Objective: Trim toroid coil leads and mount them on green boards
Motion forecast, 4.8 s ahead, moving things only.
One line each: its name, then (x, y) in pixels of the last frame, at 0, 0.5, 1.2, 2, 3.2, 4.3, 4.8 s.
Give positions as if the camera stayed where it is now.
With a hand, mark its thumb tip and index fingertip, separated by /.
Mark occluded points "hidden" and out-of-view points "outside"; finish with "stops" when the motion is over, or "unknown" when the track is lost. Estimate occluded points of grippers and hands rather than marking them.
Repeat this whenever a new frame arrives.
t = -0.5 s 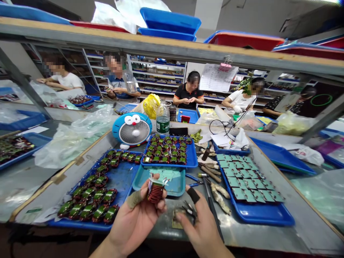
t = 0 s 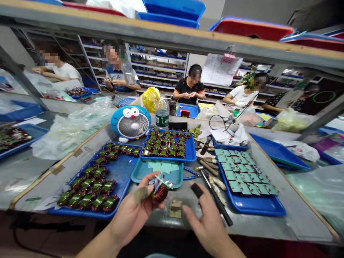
green toroid coil with copper windings: (160, 190) (177, 207) (179, 204) (179, 202) (178, 202) (178, 200) (175, 197)
small hammer with black handle: (216, 196) (216, 196) (216, 196) (216, 196) (213, 187) hidden hidden
pliers with tape-wrapped handles: (195, 201) (202, 199) stops
left hand: (155, 185)/(160, 174) (179, 215)/(179, 202) (180, 217)/(178, 198) (181, 215)/(182, 194) (181, 210)/(181, 196) (183, 212)/(184, 194) (182, 205)/(181, 197)
right hand: (188, 206)/(190, 190) (188, 210)/(185, 198) (188, 213)/(187, 193) (187, 211)/(184, 191) (214, 188)/(213, 188) unknown

